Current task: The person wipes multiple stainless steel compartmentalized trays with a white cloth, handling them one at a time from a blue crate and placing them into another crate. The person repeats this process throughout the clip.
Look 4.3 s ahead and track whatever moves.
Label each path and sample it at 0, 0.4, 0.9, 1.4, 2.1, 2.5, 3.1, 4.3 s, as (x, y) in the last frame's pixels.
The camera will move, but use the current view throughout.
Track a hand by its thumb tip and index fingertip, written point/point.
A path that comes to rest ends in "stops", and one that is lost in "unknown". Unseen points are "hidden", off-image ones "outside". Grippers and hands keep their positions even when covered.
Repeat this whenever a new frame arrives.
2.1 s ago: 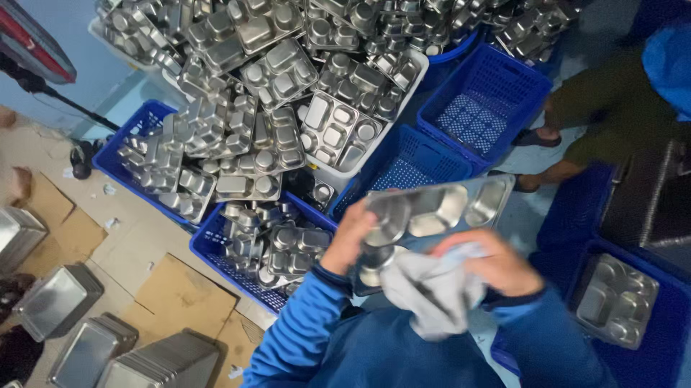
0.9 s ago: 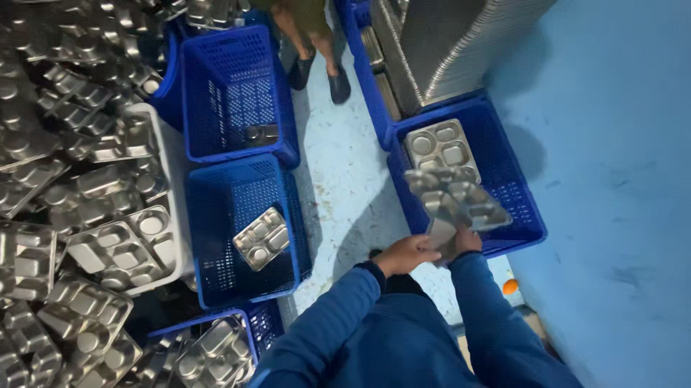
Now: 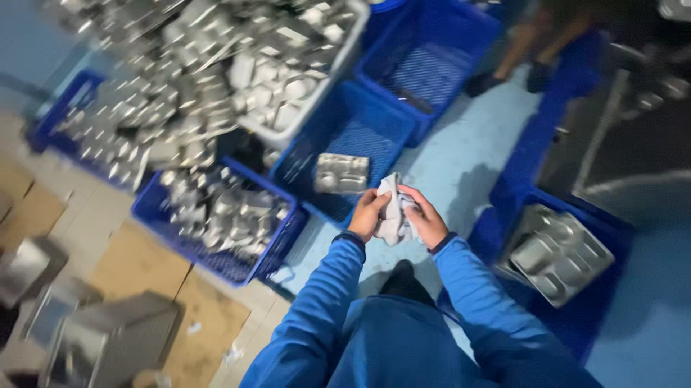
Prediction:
white cloth: (394, 210) (304, 230) (238, 227) (233, 200) (241, 183) (255, 189) (284, 202) (248, 204)
steel compartment tray: (243, 218) (243, 218) (243, 218) (243, 218) (243, 218) (243, 218) (247, 194) (234, 222)
left hand: (385, 195)/(386, 196) (289, 228)/(290, 218) (229, 232)/(235, 224) (216, 206)/(217, 195) (250, 194)/(237, 198) (258, 210)/(246, 211) (233, 204)/(221, 217) (218, 216)/(231, 219)
right hand: (404, 211)/(399, 192) (311, 216)/(307, 206) (247, 222)/(242, 202) (229, 189)/(229, 184) (232, 175)/(230, 174) (254, 182)/(253, 177) (288, 199)/(282, 192) (264, 206)/(257, 185)

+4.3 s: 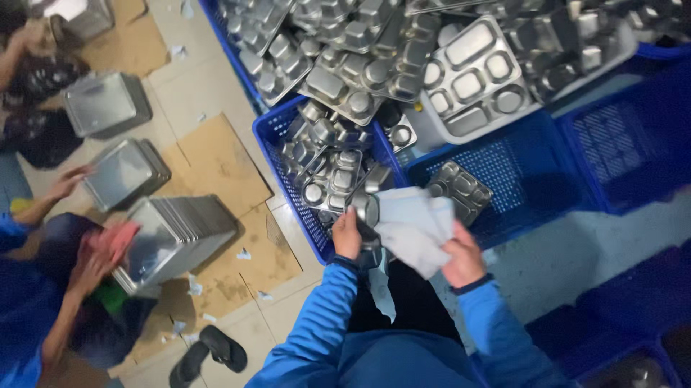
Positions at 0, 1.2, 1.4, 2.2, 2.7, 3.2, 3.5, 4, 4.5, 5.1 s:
white cloth: (416, 228) outside outside outside outside (516, 362) (543, 360) (537, 353) (479, 283) (391, 215)
steel compartment tray: (367, 224) (520, 189) (522, 191) (518, 260) (500, 207) (458, 273) (474, 255) (466, 174) stops
left hand: (353, 207)/(360, 214) (483, 257)/(510, 246) (498, 269)/(523, 260) outside (453, 274)/(474, 254) (460, 287)/(461, 280) (469, 273)/(446, 253) (488, 303)/(477, 293) (469, 274)/(459, 254) (367, 190)/(363, 189)
right hand: (442, 246)/(436, 212) outside outside outside outside (535, 329)/(530, 320) (568, 323)/(556, 317) (536, 325)/(534, 311) (487, 283)/(492, 252) (392, 207)/(395, 195)

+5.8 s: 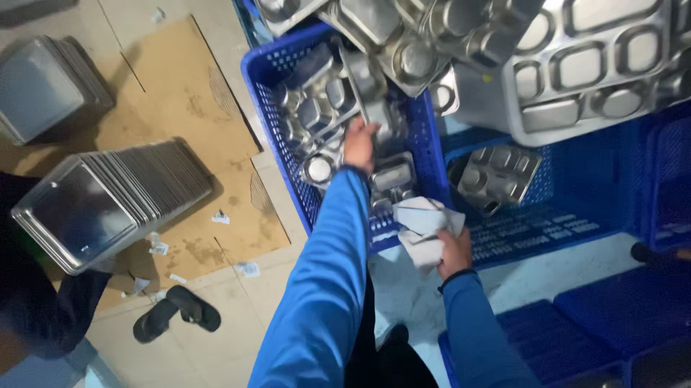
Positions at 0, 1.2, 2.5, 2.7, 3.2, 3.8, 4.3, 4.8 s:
white cloth: (428, 228) outside outside outside outside outside outside outside
steel compartment tray: (369, 95) outside hidden hidden outside outside outside outside
left hand: (377, 124)/(377, 114) outside unknown
right hand: (441, 230)/(448, 218) outside outside unknown

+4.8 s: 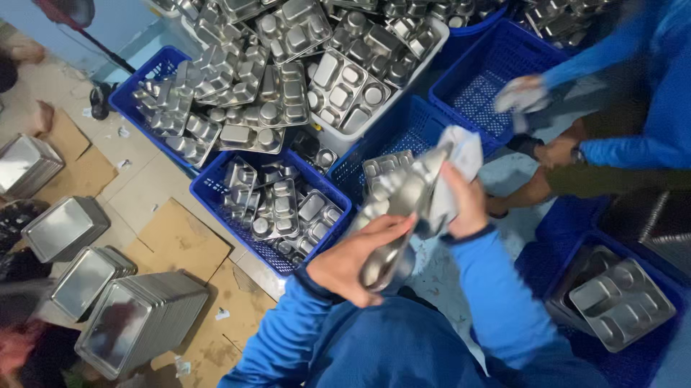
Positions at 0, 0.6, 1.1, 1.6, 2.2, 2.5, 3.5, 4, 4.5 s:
white cloth: (456, 172) (392, 281) (479, 233) (467, 258) (498, 231) (506, 176) (499, 199) (486, 176) (455, 196)
steel compartment tray: (397, 216) (359, 188) (416, 192) (416, 224) (424, 210) (427, 188) (437, 192) (433, 193) (456, 193)
left hand: (374, 303)/(410, 217) (329, 238)/(330, 177) (352, 241)/(372, 219) (367, 244)/(369, 233) (381, 234)/(388, 235) (387, 227)/(393, 221) (406, 234)/(403, 221) (408, 241)/(406, 212) (420, 242)/(413, 200)
right hand: (450, 168)/(442, 153) (407, 216)/(381, 218) (487, 204)/(479, 200) (463, 236)/(473, 238) (486, 223)/(489, 213) (485, 208)/(500, 178) (501, 177)/(504, 159) (485, 179)/(473, 153) (446, 195)/(441, 179)

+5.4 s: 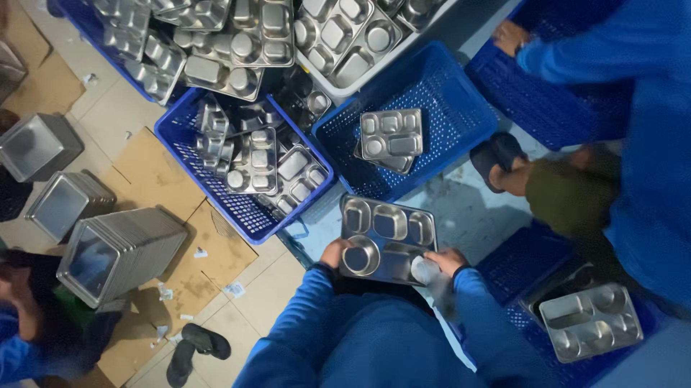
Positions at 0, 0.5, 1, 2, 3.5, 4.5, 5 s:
white cloth: (428, 274) (416, 181) (391, 144) (372, 95) (368, 112) (317, 201) (304, 163)
steel compartment tray: (389, 240) (389, 156) (369, 130) (394, 130) stops
left hand: (354, 241)/(347, 231) (363, 159)/(352, 155) (353, 151)/(337, 142) (363, 97)/(354, 86) (318, 117)/(330, 95) (350, 217)/(344, 199) (272, 175)/(264, 167)
right hand: (421, 251)/(430, 256) (413, 161)/(424, 164) (386, 133)/(393, 127) (401, 104)/(398, 76) (417, 71)/(380, 35) (354, 180)/(344, 203) (309, 155)/(302, 155)

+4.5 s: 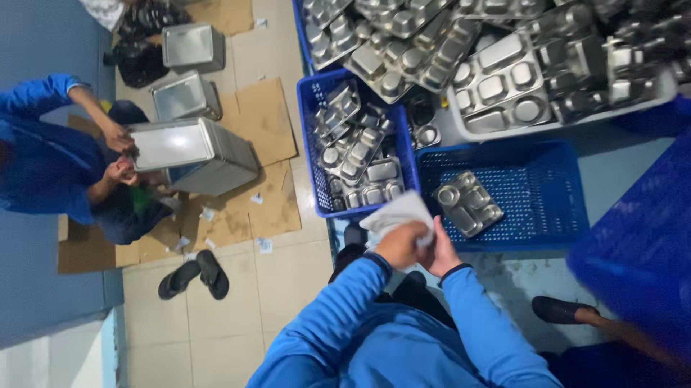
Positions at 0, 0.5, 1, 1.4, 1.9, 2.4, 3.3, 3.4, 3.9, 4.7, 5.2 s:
white cloth: (399, 219) (395, 181) (363, 107) (388, 124) (446, 198) (500, 134) (543, 201) (519, 207) (630, 186) outside (649, 170)
steel compartment tray: (337, 111) (337, 111) (343, 89) (350, 116) (383, 140) (474, 127) outside (684, 119) outside (593, 146) (637, 120)
left hand: (422, 247)/(425, 231) (367, 175)/(363, 165) (339, 152)/(341, 152) (311, 160)/(319, 163) (356, 135)/(360, 142) (463, 107)/(474, 128) (588, 128)/(603, 143) (573, 117)/(583, 120) (548, 133)/(535, 147) (474, 74)/(481, 97) (585, 198)/(542, 178)
right hand: (434, 220)/(414, 232) (404, 178)/(396, 174) (377, 95)/(372, 93) (387, 118)/(381, 117) (465, 191)/(456, 190) (444, 161)/(458, 121) (530, 196)/(581, 190) (542, 198)/(574, 189) (593, 192)/(682, 165) outside (625, 198)/(591, 157)

